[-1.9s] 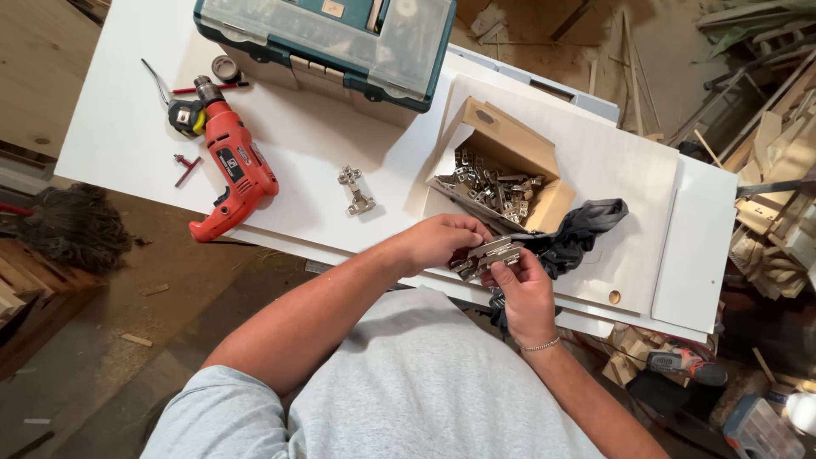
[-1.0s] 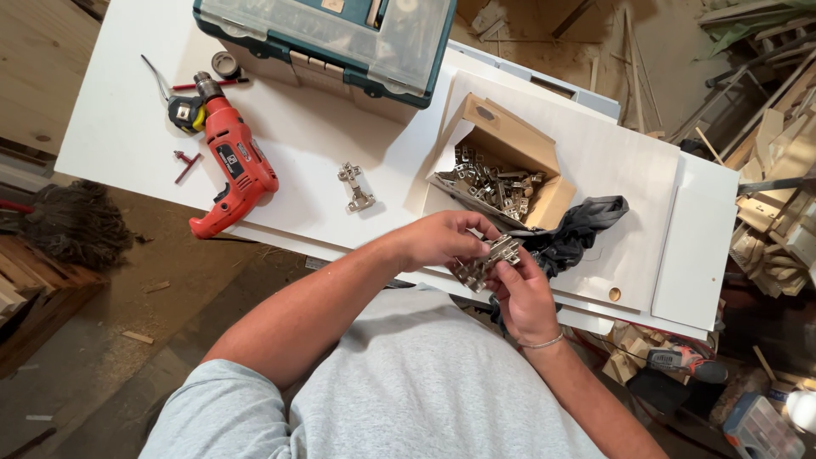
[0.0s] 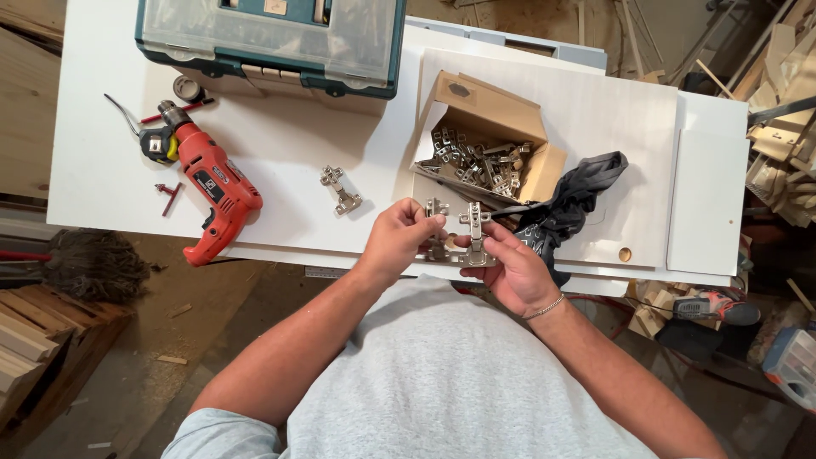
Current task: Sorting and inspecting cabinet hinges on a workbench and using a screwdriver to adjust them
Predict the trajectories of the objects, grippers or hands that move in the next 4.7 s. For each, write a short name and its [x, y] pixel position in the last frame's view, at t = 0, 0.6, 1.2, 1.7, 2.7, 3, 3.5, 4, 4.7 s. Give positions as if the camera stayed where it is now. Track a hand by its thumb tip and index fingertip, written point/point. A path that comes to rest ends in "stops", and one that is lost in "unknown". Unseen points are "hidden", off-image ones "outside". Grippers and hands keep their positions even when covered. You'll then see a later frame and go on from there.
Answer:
metal cabinet hinge: [476, 235] [476, 230] [476, 225] [471, 230] [472, 236] [473, 235] [476, 230] [598, 131] [584, 120]
left hand: [446, 218]/[427, 225] [449, 224]/[447, 218] [438, 223]/[436, 219] [437, 226]/[437, 222] [442, 229]/[442, 227] [441, 227]/[442, 226] [452, 223]/[453, 223] [434, 212]/[436, 213] [424, 202]/[427, 206]
right hand: [484, 240]/[471, 227] [485, 238]/[471, 218] [484, 230]/[473, 211] [478, 233]/[465, 214] [479, 241]/[468, 215] [481, 242]/[471, 215] [486, 227]/[474, 213] [594, 126]/[602, 124] [592, 109]/[594, 100]

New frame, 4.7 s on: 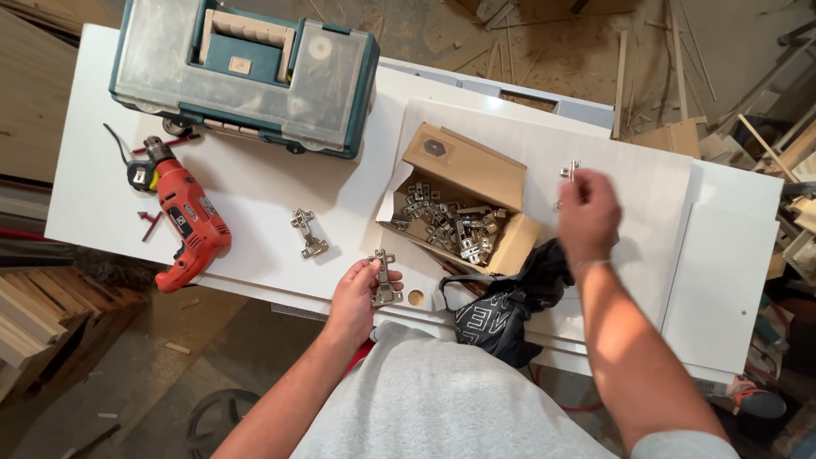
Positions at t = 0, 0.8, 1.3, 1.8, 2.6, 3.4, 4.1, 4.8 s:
metal cabinet hinge: [384, 278] [377, 280] [372, 279] [384, 277] [396, 278] [403, 275] [414, 278] [393, 276]
metal cabinet hinge: hidden [453, 231] [452, 234] [452, 239] [477, 245] [459, 268] [444, 282] [426, 282]
left hand: [378, 263]/[382, 266] [368, 264]/[375, 270] [364, 265]/[372, 268] [390, 268]/[388, 263] [397, 260]/[400, 264] [409, 273]/[406, 262] [423, 296]/[417, 271] [387, 271]/[393, 265]
right hand: [571, 182]/[575, 172] [452, 232]/[463, 224] [455, 233]/[461, 234] [481, 241]/[483, 232] [486, 238]/[502, 232] [473, 250]/[483, 234] [460, 259]/[467, 237] [422, 275]/[427, 274]

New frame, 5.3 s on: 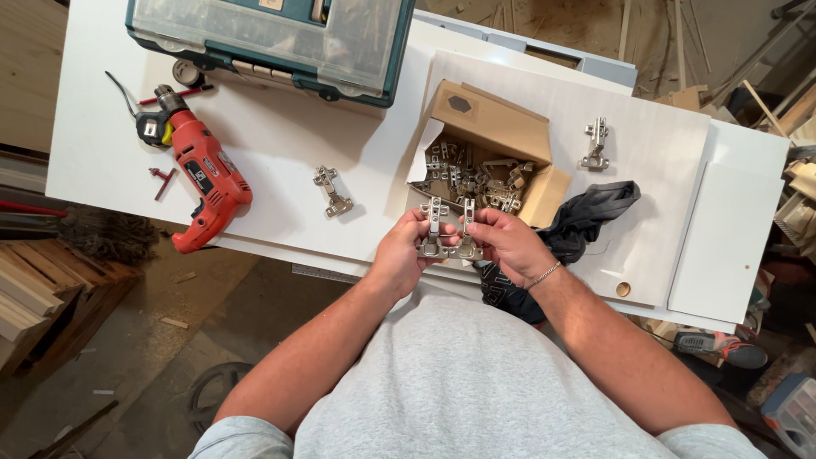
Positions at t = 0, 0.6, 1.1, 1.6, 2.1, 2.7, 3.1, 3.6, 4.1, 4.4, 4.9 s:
metal cabinet hinge: [433, 227] [417, 228] [384, 219] [382, 226] stops
metal cabinet hinge: [467, 229] [467, 230] [472, 246] [462, 273] [456, 276] [460, 256] [481, 262] [496, 282] [508, 267] [491, 278] [514, 282]
dark printed cloth: [562, 238] [562, 238] [562, 238] [562, 238] [562, 238] [591, 278] [580, 317] [561, 292] [569, 299] [547, 290] [553, 290]
left hand: [427, 225]/[431, 220] [412, 212]/[418, 216] [381, 211]/[378, 213] [470, 270]/[468, 262] [451, 257]/[440, 258] [437, 249]/[430, 255] [458, 254]/[452, 258] [491, 283]/[487, 286] [486, 276]/[489, 290] [489, 287]/[476, 290] [493, 299]/[486, 300]
right hand: [465, 226]/[466, 224] [465, 223]/[467, 226] [468, 243]/[468, 236] [459, 278]/[459, 273] [571, 232]/[569, 237] [705, 257]/[694, 249] [676, 308]/[639, 303] [618, 287]/[585, 283] [630, 293]/[600, 290] [593, 301]/[566, 299] [591, 289]/[566, 287]

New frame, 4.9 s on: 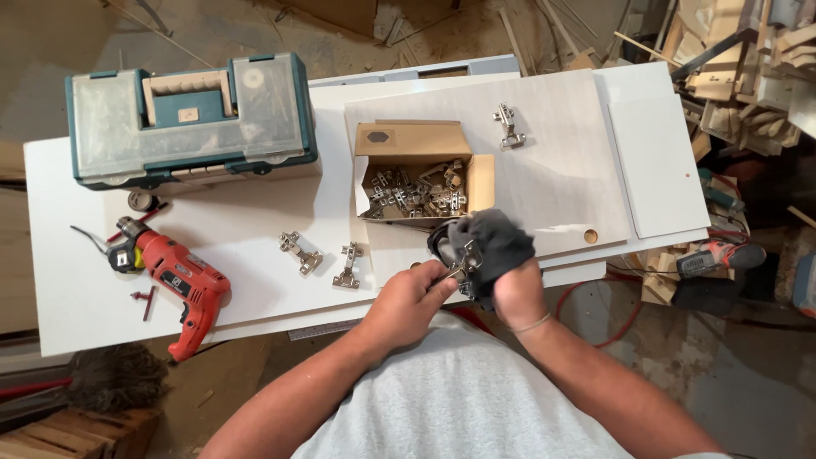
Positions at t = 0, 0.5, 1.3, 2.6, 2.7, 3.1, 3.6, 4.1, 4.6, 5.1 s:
metal cabinet hinge: [465, 261] [479, 263] hidden hidden hidden [524, 255] [529, 260] [529, 274] [564, 223] [487, 221]
dark printed cloth: [491, 251] [498, 260] [514, 275] [500, 257] [503, 256] [502, 255] [514, 254] [526, 267] [554, 242] [532, 242]
left hand: [452, 282]/[450, 287] [479, 311]/[463, 310] [505, 289]/[494, 304] [505, 289]/[492, 296] [505, 286]/[492, 293] [506, 286]/[492, 290] [509, 286]/[495, 287] [512, 285]/[498, 282] [521, 277]/[504, 276] [468, 199]/[488, 205]
right hand: [527, 239]/[507, 247] [537, 244]/[518, 251] [564, 281]/[546, 286] [533, 282]/[531, 281] [529, 281]/[528, 276] [529, 275]/[532, 258] [553, 268]/[559, 233] [573, 258]/[554, 259] [588, 232]/[588, 209] [553, 224]/[527, 222]

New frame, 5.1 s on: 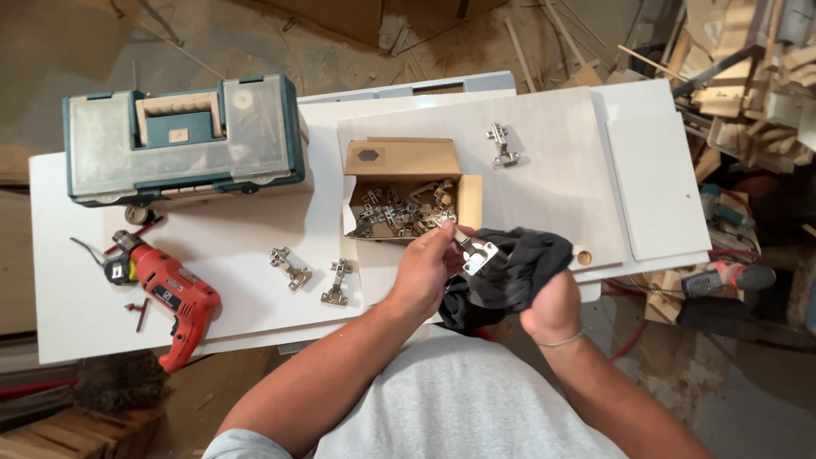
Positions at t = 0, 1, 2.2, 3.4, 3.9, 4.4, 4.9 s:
metal cabinet hinge: [468, 247] [324, 307] [309, 310] [335, 301] [375, 292] [377, 300] [374, 315]
dark printed cloth: [513, 270] [500, 234] [432, 257] stops
metal hinge mounting plate: hidden hidden [362, 203] [407, 238] [409, 272] [397, 288] [390, 306]
left hand: [449, 225]/[470, 230] [299, 297]/[327, 292] [287, 290]/[320, 293] [338, 289]/[346, 303] [374, 308]/[376, 296] [379, 316]/[374, 308] [378, 323]/[355, 315]
right hand: [537, 251]/[512, 247] [527, 190]/[520, 187] [373, 217]/[372, 215] [405, 242]/[405, 239] [416, 265]/[407, 273] [405, 278]/[395, 296] [397, 293]/[385, 301]

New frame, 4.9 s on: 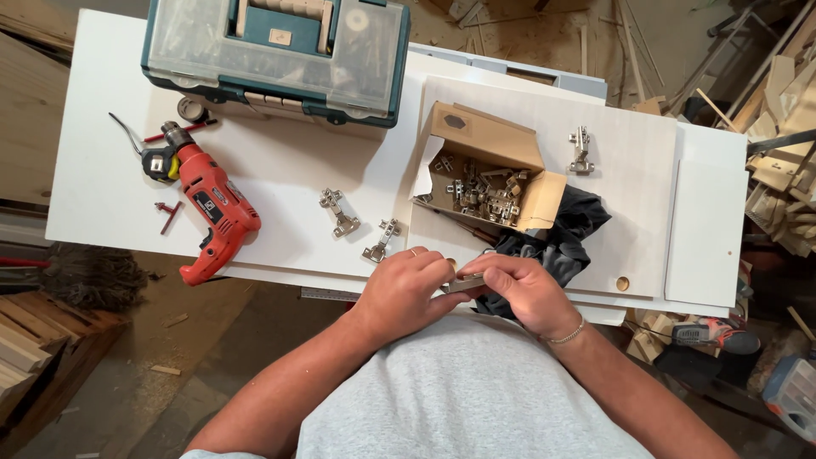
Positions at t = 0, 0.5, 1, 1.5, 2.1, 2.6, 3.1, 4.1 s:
metal cabinet hinge: [459, 286] [469, 305] [471, 312] [474, 303] [351, 223] [374, 259] [395, 260] [434, 284]
metal hinge mounting plate: [473, 280] [491, 309] [489, 318] [490, 311] [360, 210] [376, 241] [396, 238] [442, 263]
brown-handled screwdriver: [483, 236] [483, 236] [483, 236] [483, 236] [483, 236] [483, 236] [475, 243] [467, 240]
left hand: [465, 295]/[446, 281] [458, 291]/[450, 301] [457, 299]/[448, 308] [461, 293]/[454, 299] [362, 229]/[361, 215] [379, 258]/[379, 251] [397, 259]/[398, 251] [429, 247]/[445, 273]
right hand: [486, 270]/[468, 274] [494, 326]/[497, 305] [487, 342]/[498, 325] [486, 331]/[500, 320] [491, 285]/[489, 249] [478, 251]/[487, 230] [470, 253]/[478, 236] [451, 259]/[450, 253]

